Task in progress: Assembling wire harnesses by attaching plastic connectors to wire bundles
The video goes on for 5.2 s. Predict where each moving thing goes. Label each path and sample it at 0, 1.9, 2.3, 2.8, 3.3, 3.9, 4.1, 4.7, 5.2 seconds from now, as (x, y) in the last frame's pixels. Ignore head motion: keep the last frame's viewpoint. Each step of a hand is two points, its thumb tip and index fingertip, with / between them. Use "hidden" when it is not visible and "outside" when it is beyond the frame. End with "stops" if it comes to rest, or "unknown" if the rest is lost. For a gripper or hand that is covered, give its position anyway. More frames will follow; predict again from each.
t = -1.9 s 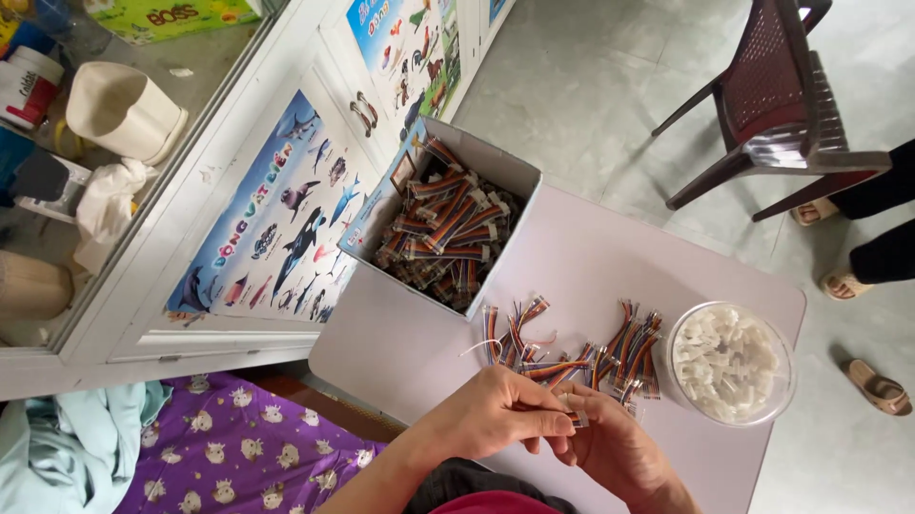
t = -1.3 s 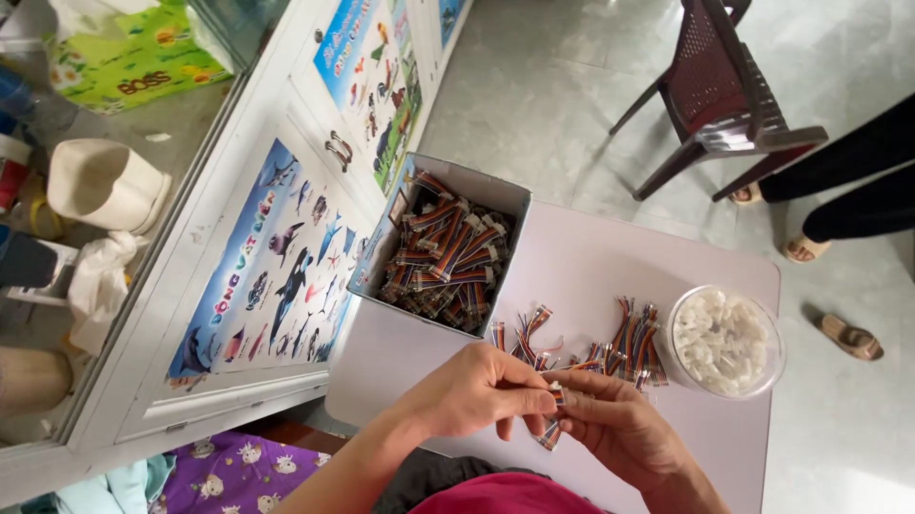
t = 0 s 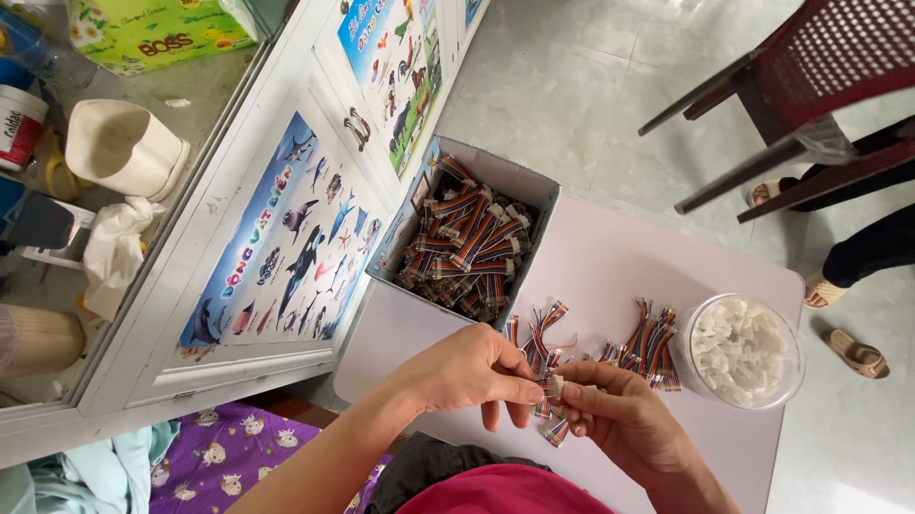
multicolored wire bundle: (540, 390) (566, 353) (560, 367) (544, 365) (541, 361) (513, 344) (509, 337) (489, 327) (474, 299)
small white plastic connector: (555, 384) (592, 345) (577, 365) (565, 364) (560, 358) (524, 342) (516, 335) (495, 328) (483, 298)
left hand: (542, 396)/(528, 413) (568, 361)/(563, 384) (557, 366)/(553, 384) (534, 362)/(527, 385) (522, 357)/(519, 376) (508, 343)/(498, 360) (505, 338)/(493, 359) (478, 315)/(469, 337) (466, 285)/(452, 308)
right hand: (566, 393)/(554, 378) (610, 351)/(597, 339) (585, 366)/(569, 359) (574, 362)/(556, 353) (570, 356)/(552, 343) (526, 347)/(523, 341) (522, 347)/(516, 338) (499, 338)/(498, 333) (481, 303)/(484, 300)

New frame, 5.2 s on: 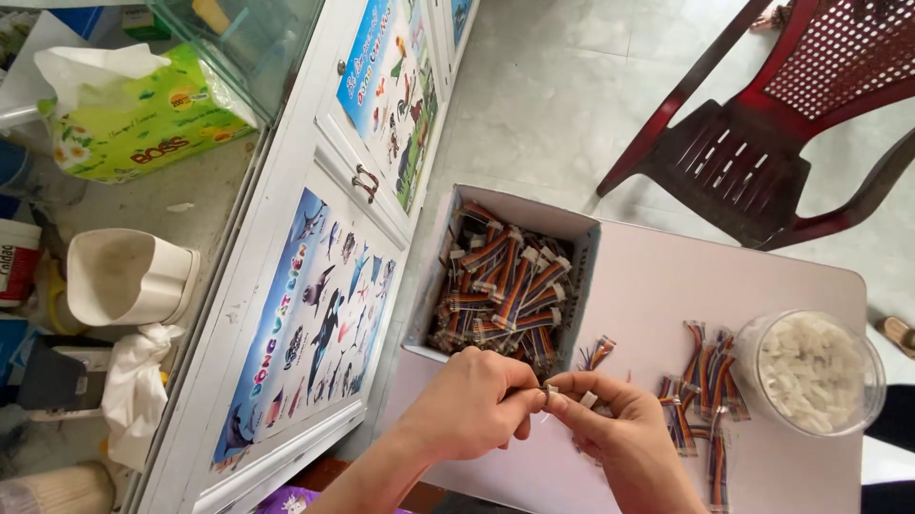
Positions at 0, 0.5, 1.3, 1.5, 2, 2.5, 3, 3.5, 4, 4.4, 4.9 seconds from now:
multicolored wire bundle: (540, 394) (550, 348) (500, 277) (456, 231) stops
multicolored wire bundle: hidden hidden (608, 407) (608, 407) (575, 378) (602, 358) (596, 334) (605, 386) (603, 351) (611, 377) (592, 387)
small white plastic connector: (550, 393) (565, 348) (514, 266) (467, 201) stops
small white plastic connector: hidden hidden hidden hidden hidden hidden hidden hidden (616, 360) (616, 369) (599, 380)
left hand: (538, 395)/(527, 426) (563, 350)/(543, 361) (515, 276)/(508, 290) (533, 295)/(536, 273) (506, 416)/(482, 424) (608, 354)/(624, 352) (625, 328)/(641, 328) (639, 355)/(652, 374) (607, 350)/(615, 369) (614, 384)/(623, 398) (598, 391)/(609, 401)
right hand: (548, 398)/(549, 390) (573, 356)/(566, 347) (652, 314)/(628, 328) (626, 353)/(627, 370) (573, 396)/(588, 407) (613, 395)/(612, 411) (611, 383)/(613, 398) (615, 336)/(600, 362) (626, 361)/(587, 331) (623, 369)/(593, 343) (603, 381)/(572, 362)

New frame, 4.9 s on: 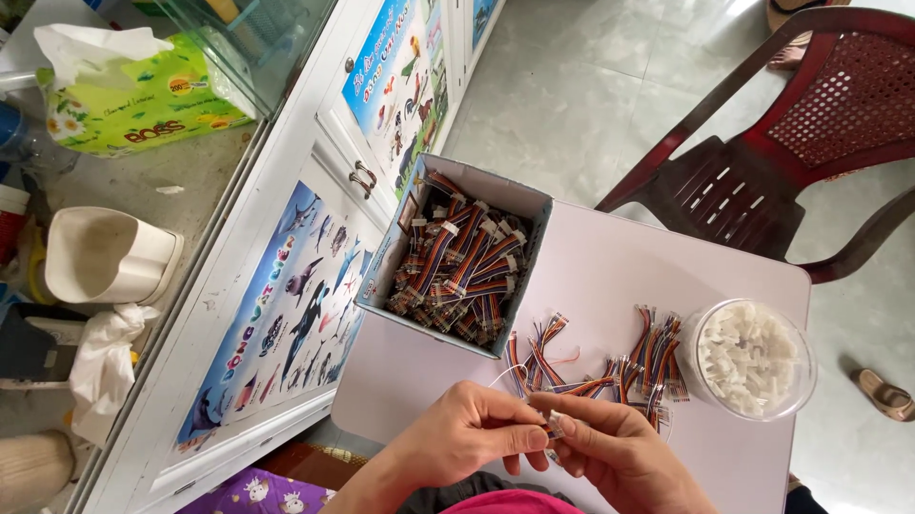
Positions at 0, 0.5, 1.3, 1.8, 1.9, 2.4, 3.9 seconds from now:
multicolored wire bundle: (545, 430) (545, 404) (540, 404) (538, 407) (537, 407) (538, 398) (534, 341)
small white plastic connector: (555, 421) (559, 395) (557, 400) (554, 405) (552, 405) (552, 397) (548, 343)
left hand: (546, 439)/(556, 450) (546, 409)/(544, 425) (543, 411)/(532, 426) (538, 417)/(529, 429) (536, 414)/(529, 428) (539, 407)/(532, 421) (526, 338)/(525, 350)
right hand: (558, 424)/(532, 399) (568, 404)/(549, 392) (568, 406)/(549, 385) (561, 412)/(547, 392) (557, 413)/(545, 395) (557, 402)/(547, 388) (564, 354)/(553, 346)

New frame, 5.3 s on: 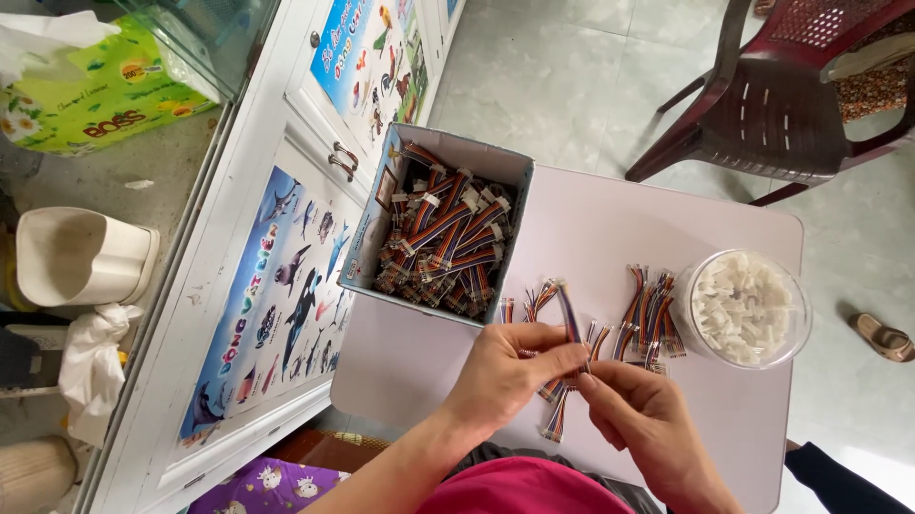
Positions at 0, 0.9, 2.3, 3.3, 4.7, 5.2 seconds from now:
multicolored wire bundle: (572, 328) (561, 380) (544, 367) (541, 364) (533, 360) (524, 347)
small white plastic connector: hidden hidden (560, 361) (557, 360) (545, 357) (537, 347)
left hand: (586, 352)/(594, 348) (589, 363)/(602, 375) (549, 374)/(559, 385) (544, 368)/(544, 383) (540, 372)/(537, 392) (528, 351)/(513, 381)
right hand: (588, 377)/(568, 376) (584, 336)/(565, 341) (565, 368)/(548, 342) (570, 368)/(549, 345) (548, 369)/(541, 357) (539, 356)/(531, 347)

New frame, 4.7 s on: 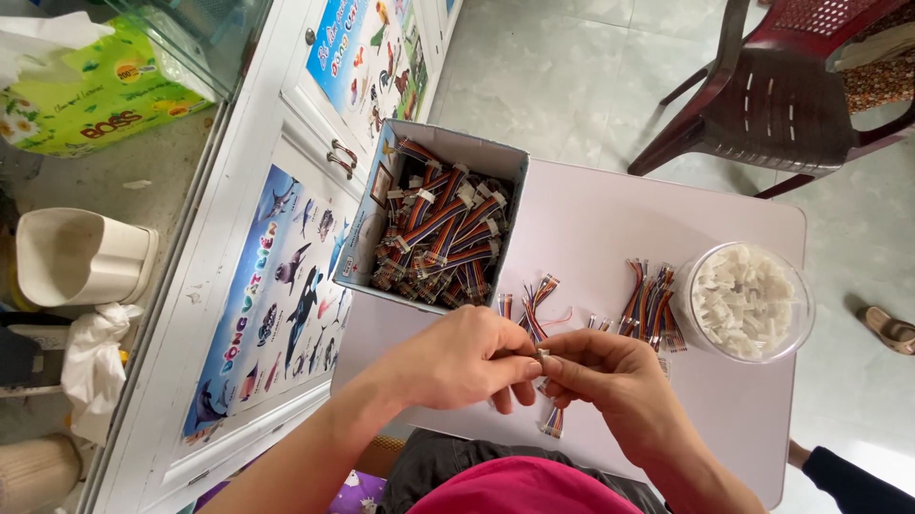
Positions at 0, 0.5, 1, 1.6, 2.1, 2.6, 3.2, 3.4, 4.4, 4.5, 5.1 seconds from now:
multicolored wire bundle: (530, 358) (522, 345) (437, 217) (437, 217) hidden hidden hidden hidden hidden hidden hidden
multicolored wire bundle: hidden hidden (503, 384) (503, 386) (557, 362) (560, 430) (548, 372) (553, 385) (553, 353) (552, 348) (541, 362)
small white plastic connector: (542, 356) (535, 345) (465, 193) (465, 193) hidden hidden hidden hidden hidden hidden hidden
left hand: (534, 370)/(532, 390) (524, 349)/(508, 379) (509, 347)/(498, 346) (530, 418)/(524, 410) (589, 397)/(604, 395) (587, 401)/(601, 408) (552, 376)/(557, 391) (557, 391)/(561, 408) (554, 363)/(565, 369) (551, 359)/(561, 366) (544, 374)/(541, 386)
right hand: (545, 367)/(538, 355) (536, 354)/(528, 345) (553, 354)/(551, 364) (534, 395)/(533, 424) (579, 404)/(562, 393) (587, 375)/(564, 372) (581, 364)/(560, 328) (583, 348)/(566, 344) (575, 358)/(549, 322) (566, 363)/(543, 341) (570, 363)/(550, 344)

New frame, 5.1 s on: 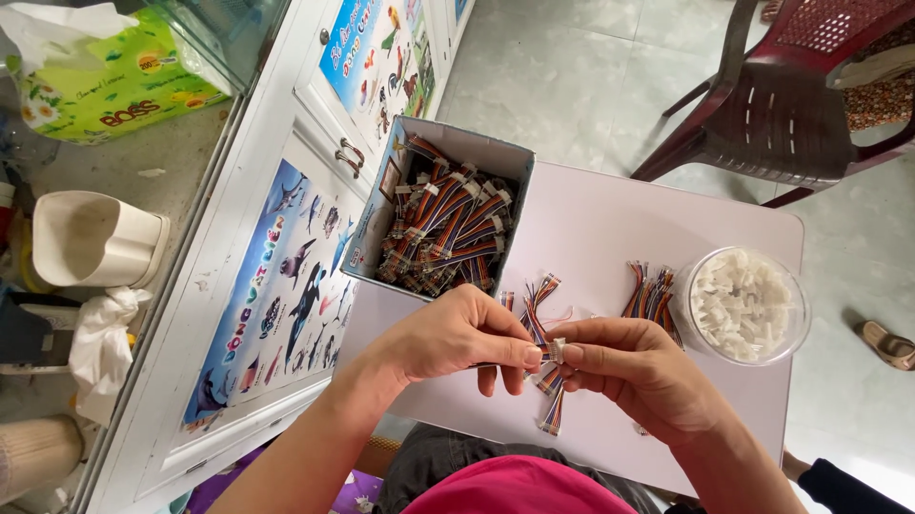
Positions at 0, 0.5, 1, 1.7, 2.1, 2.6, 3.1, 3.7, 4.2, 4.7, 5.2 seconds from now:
multicolored wire bundle: (539, 353) (537, 347) (543, 343) (532, 335) (445, 220) (445, 220) (445, 220) hidden hidden hidden hidden
multicolored wire bundle: hidden hidden hidden hidden (538, 363) (548, 380) (567, 343) (564, 341) (568, 366) (572, 338) (555, 352)
small white plastic connector: (558, 348) (553, 343) (555, 341) (546, 335) (470, 193) (470, 193) (470, 193) hidden hidden hidden hidden
small white plastic connector: hidden hidden hidden hidden hidden hidden hidden hidden hidden (579, 331) (567, 347)
left hand: (541, 361)/(539, 374) (541, 352)/(535, 365) (543, 348)/(535, 364) (534, 339)/(520, 366) (522, 306)/(525, 299) (535, 391)/(529, 389) (570, 370)/(590, 360) (569, 330)/(580, 333) (587, 345)/(599, 355) (581, 348)/(589, 350) (561, 360)/(560, 383)
right hand: (567, 355)/(548, 337) (564, 352)/(547, 330) (555, 350)/(546, 335) (550, 346)/(541, 332) (639, 310)/(622, 307) (554, 394)/(553, 419) (573, 383)/(565, 396) (564, 374)/(589, 402) (605, 339)/(574, 335) (595, 321)/(566, 306) (572, 363)/(554, 340)

